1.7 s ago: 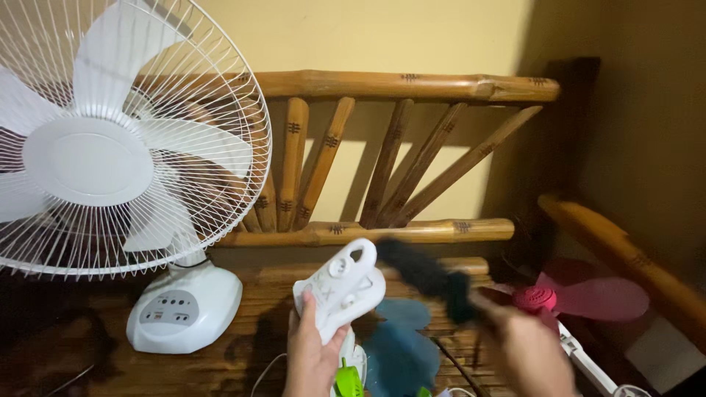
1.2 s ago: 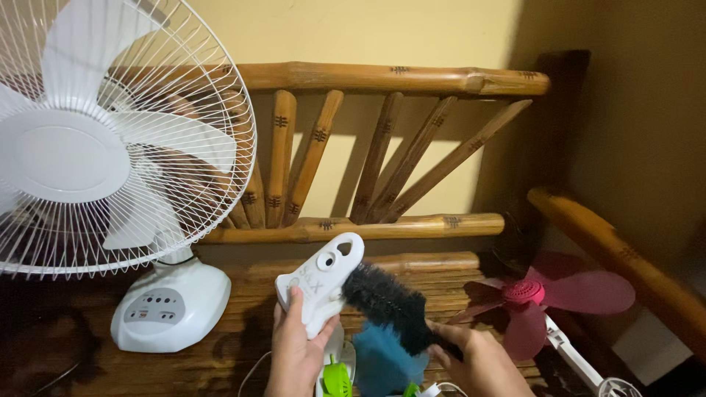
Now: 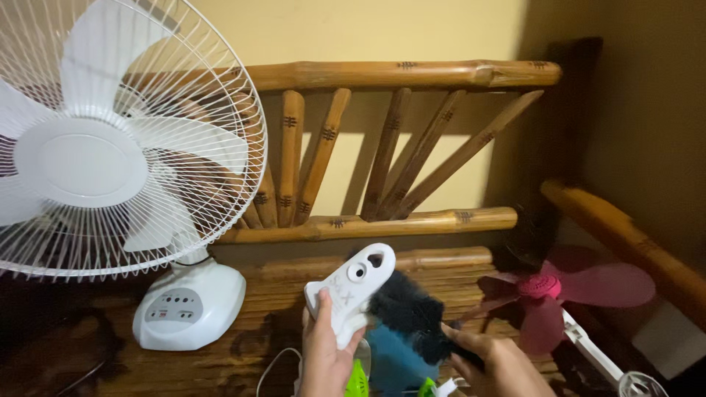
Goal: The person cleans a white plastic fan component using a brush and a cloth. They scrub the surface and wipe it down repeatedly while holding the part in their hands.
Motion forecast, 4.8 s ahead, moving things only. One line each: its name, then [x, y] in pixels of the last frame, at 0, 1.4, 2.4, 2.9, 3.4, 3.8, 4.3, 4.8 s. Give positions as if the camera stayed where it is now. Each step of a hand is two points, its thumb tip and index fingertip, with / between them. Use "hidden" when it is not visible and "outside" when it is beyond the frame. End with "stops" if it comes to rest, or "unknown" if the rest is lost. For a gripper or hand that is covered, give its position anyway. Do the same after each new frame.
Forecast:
white plastic fan clip: [350, 291] [357, 293] [356, 286] [348, 277] [339, 277] [333, 278] [397, 288] [405, 308]
black bristle brush: [417, 315] [456, 272] [477, 326] [453, 312] [456, 304] stops
yellow and gray cloth: hidden hidden hidden hidden hidden [419, 354] [475, 305] [428, 283]
left hand: [324, 293]/[329, 286] [321, 295]/[325, 288] [343, 294]/[337, 285] [337, 288]/[328, 277] [322, 290]/[318, 283] [316, 290]/[311, 281] [380, 301]/[377, 292] [402, 313]/[406, 302]
right hand: [460, 362]/[442, 319] [487, 323]/[490, 298] [518, 356]/[517, 351] [445, 360]/[442, 338] [402, 389]/[393, 373] [457, 332]/[453, 316] [498, 298]/[492, 293] [431, 334]/[422, 290]

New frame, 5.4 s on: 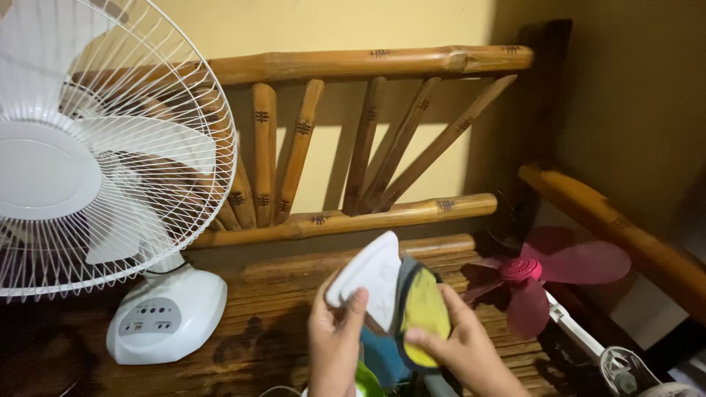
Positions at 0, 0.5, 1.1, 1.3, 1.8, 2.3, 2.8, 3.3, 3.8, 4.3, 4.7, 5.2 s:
white plastic fan clip: [370, 280] [379, 303] [401, 311] [402, 304] [397, 290] [377, 298] [400, 316] [393, 281] [404, 307] [397, 308] [403, 310] [387, 299]
yellow and gray cloth: [424, 318] [471, 296] [450, 309] [457, 306] [458, 304] [421, 282] [450, 303] [439, 327] [453, 303] [435, 307] [451, 306] [423, 300]
left hand: [370, 296]/[354, 279] [389, 310]/[375, 298] [365, 297]/[391, 298] [344, 312]/[369, 296] [361, 285]/[376, 286] [349, 286]/[361, 292] [379, 291]/[364, 297] [348, 297]/[343, 300] [435, 356]/[372, 275] [422, 352]/[377, 277] [424, 350]/[380, 277] [409, 334]/[364, 277]
right hand: [412, 329]/[416, 289] [479, 277]/[463, 286] [441, 298]/[431, 281] [445, 303]/[442, 280] [467, 285]/[445, 279] [422, 316]/[422, 271] [463, 287]/[449, 249] [386, 365]/[372, 307] [467, 309]/[457, 270] [440, 307]/[451, 268] [457, 294]/[456, 272] [433, 316]/[427, 281]

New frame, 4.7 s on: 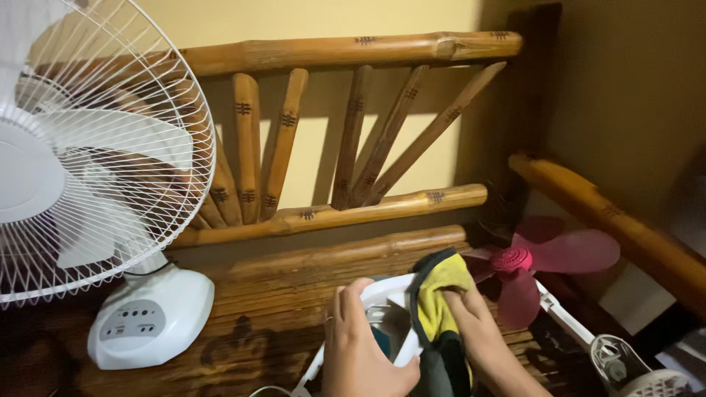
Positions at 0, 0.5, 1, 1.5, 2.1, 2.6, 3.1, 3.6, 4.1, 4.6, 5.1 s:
white plastic fan clip: [390, 311] [374, 300] [379, 297] [388, 306] [398, 300] [405, 328] [404, 335] [393, 289] [370, 298] [397, 311] [355, 296]
yellow and gray cloth: [441, 303] [412, 299] [421, 320] [421, 290] [445, 307] [450, 334] [444, 326] [464, 330] [411, 294] [438, 311] [453, 298]
left hand: [413, 352]/[366, 277] [397, 335]/[349, 278] [403, 336]/[355, 276] [408, 345]/[369, 276] [405, 342]/[357, 269] [407, 368]/[383, 290] [412, 376]/[384, 289] [379, 335]/[351, 271] [378, 319]/[359, 288] [392, 321]/[380, 316] [339, 297]/[343, 290]
right hand: [447, 292]/[446, 268] [422, 316]/[415, 279] [433, 320]/[420, 286] [413, 312]/[408, 292] [456, 269]/[454, 256] [429, 312]/[425, 294] [425, 314]/[425, 296] [477, 283]/[465, 275] [412, 308]/[403, 275] [433, 273]/[423, 278] [490, 263]/[472, 255]

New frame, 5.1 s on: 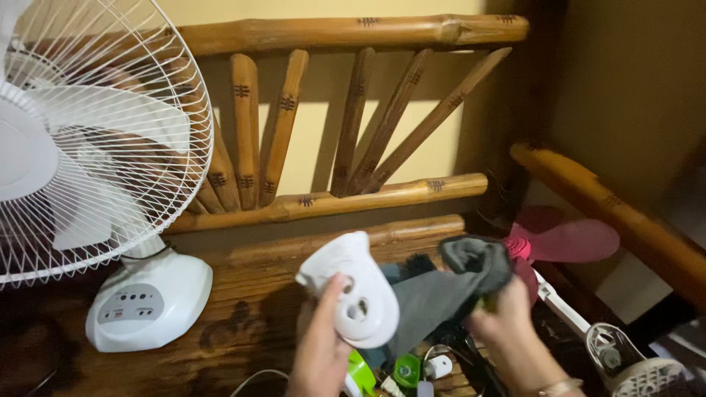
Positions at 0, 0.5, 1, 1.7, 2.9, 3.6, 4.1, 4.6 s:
white plastic fan clip: [353, 287] [352, 288] [361, 275] [354, 277] [384, 280] [367, 274] [357, 271] [346, 276]
yellow and gray cloth: [452, 289] [425, 307] [429, 324] [413, 338] [428, 341] [415, 352] [402, 347] [391, 323]
left hand: [337, 288]/[341, 281] [354, 284]/[336, 283] [393, 294]/[344, 270] [376, 285]/[339, 272] [400, 295]/[359, 259] [388, 283]/[372, 291] [379, 282]/[362, 292] [356, 274]/[352, 265]
right hand: [491, 255]/[473, 246] [453, 278]/[430, 277] [425, 299]/[407, 301] [406, 317]/[393, 300] [422, 305]/[436, 294] [408, 308]/[406, 328] [400, 318]/[396, 303] [400, 353]/[387, 306]

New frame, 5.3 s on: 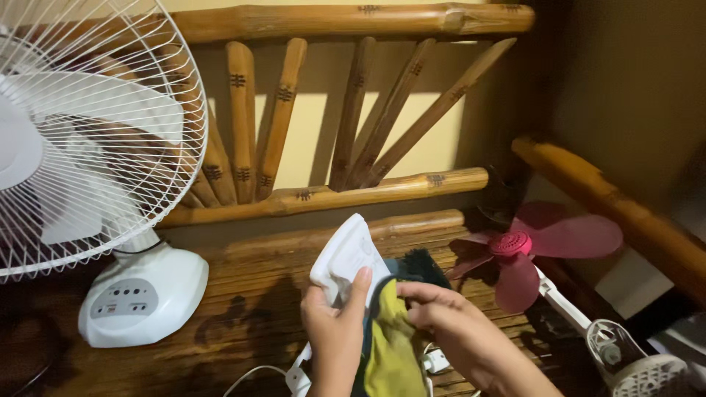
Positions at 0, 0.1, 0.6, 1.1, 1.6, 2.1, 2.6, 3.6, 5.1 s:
white plastic fan clip: [350, 265] [353, 263] [347, 274] [367, 284] [374, 289] [393, 309] [399, 318] [361, 308] [375, 292]
yellow and gray cloth: [392, 344] [388, 345] [397, 323] [430, 346] [398, 353] [441, 312] [448, 338] [417, 326] [431, 327]
left hand: [364, 271]/[353, 275] [368, 274]/[358, 277] [346, 277]/[346, 272] [339, 276]/[349, 259] [371, 283]/[350, 276] [422, 335]/[360, 248] [416, 360]/[374, 273] [339, 279]/[352, 273] [347, 278]/[374, 287]
right hand: [410, 320]/[392, 300] [410, 323]/[391, 300] [398, 346]/[393, 306] [439, 294]/[422, 296] [407, 319]/[413, 329] [439, 296]/[422, 275] [429, 310]/[418, 311] [422, 306]/[415, 298] [433, 309]/[429, 300]

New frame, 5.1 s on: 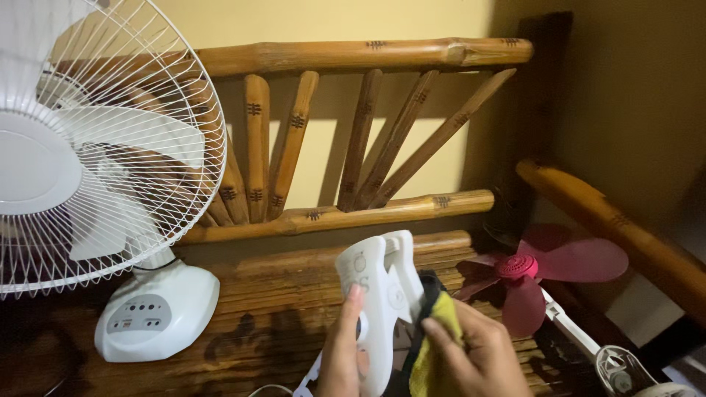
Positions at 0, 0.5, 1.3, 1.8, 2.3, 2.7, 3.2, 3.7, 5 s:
white plastic fan clip: [379, 303] [360, 296] [414, 336] [401, 320] [408, 335] [398, 313] [418, 320] [407, 321] [405, 328]
yellow and gray cloth: [432, 336] [409, 327] [473, 330] [474, 323] [475, 322] [459, 310] [472, 302] [462, 322] [465, 294]
left hand: [353, 289]/[379, 298] [343, 288]/[354, 291] [421, 377]/[382, 291] [334, 292]/[344, 281] [349, 299]/[348, 306] [327, 279]/[334, 289] [353, 280]/[356, 291] [345, 284]/[353, 295] [333, 292]/[341, 300]
right hand: [434, 319]/[431, 311] [429, 357]/[409, 317] [480, 339]/[462, 313] [479, 336]/[468, 301] [464, 333]/[464, 308] [443, 339]/[444, 285] [463, 312]/[458, 307] [449, 337]/[440, 281] [433, 339]/[439, 295]

